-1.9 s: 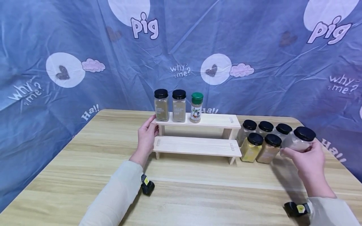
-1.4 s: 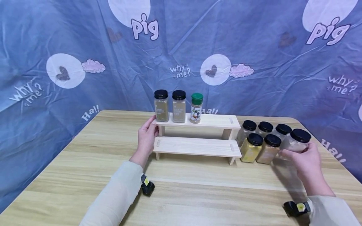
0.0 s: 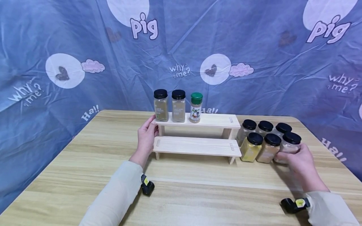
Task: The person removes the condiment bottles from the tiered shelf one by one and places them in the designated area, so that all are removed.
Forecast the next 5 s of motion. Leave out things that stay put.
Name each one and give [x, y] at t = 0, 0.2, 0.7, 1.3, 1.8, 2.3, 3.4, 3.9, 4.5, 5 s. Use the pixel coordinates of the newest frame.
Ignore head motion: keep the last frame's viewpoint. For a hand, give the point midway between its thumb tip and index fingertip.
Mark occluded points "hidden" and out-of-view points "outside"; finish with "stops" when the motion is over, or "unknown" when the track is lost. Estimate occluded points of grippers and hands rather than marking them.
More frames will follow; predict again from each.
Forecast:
right hand: [288, 154] [288, 155] [285, 156] [283, 156] [293, 139] [293, 119] [240, 109] [219, 113] [205, 110] [199, 109]

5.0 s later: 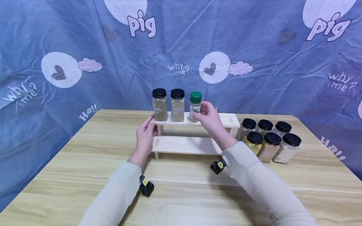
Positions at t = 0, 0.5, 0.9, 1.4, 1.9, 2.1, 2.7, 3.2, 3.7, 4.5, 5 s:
green-capped spice bottle: [195, 107] [195, 107] [195, 107] [196, 106] [199, 105] [199, 106] [205, 109] [217, 115] [233, 123] [249, 139] [256, 149]
right hand: [198, 108] [197, 107] [197, 107] [198, 107] [200, 106] [200, 107] [207, 111] [218, 117] [232, 125] [250, 142] [258, 151]

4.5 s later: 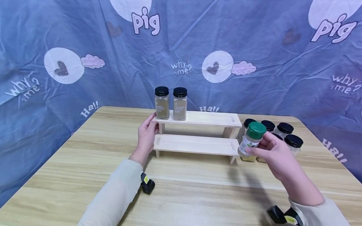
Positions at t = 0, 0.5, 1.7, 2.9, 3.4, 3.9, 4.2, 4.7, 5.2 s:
green-capped spice bottle: [251, 139] [258, 150] [257, 162] stops
right hand: [252, 142] [260, 152] [258, 165] [263, 160] [264, 150] [264, 145] [256, 137] [235, 125] [220, 117]

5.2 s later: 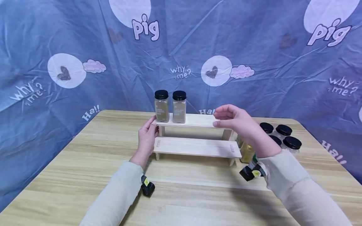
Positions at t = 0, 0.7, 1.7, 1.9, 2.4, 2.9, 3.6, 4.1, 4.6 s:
black-capped jar of beige powder: [179, 107] [179, 107] [179, 107] [180, 107] [180, 107] [180, 107] [187, 105] [197, 103] [210, 108]
right hand: [219, 119] [198, 114] [182, 107] [182, 107] [181, 106] [182, 106] [189, 103] [197, 102] [211, 105]

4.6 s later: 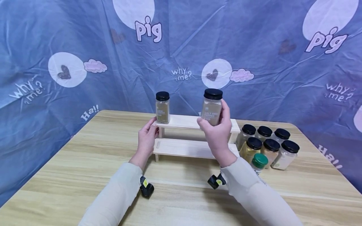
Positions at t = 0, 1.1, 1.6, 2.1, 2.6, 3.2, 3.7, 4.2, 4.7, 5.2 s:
black-capped jar of beige powder: [211, 110] [247, 128] [263, 135] [283, 140] [296, 145] [288, 155] [285, 157] [280, 163] [276, 166] [274, 167]
right hand: [213, 108] [247, 127] [265, 135] [284, 141] [297, 145] [289, 157] [280, 160] [276, 161] [272, 167] [272, 169]

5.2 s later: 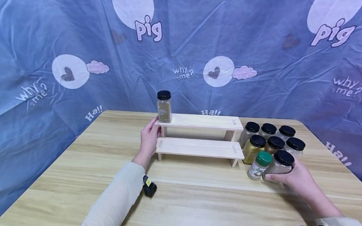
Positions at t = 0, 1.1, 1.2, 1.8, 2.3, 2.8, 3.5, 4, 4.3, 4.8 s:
right hand: [276, 168] [277, 173] [278, 173] [289, 134] [259, 107] [227, 97] [194, 97] [178, 100] [172, 103] [166, 106]

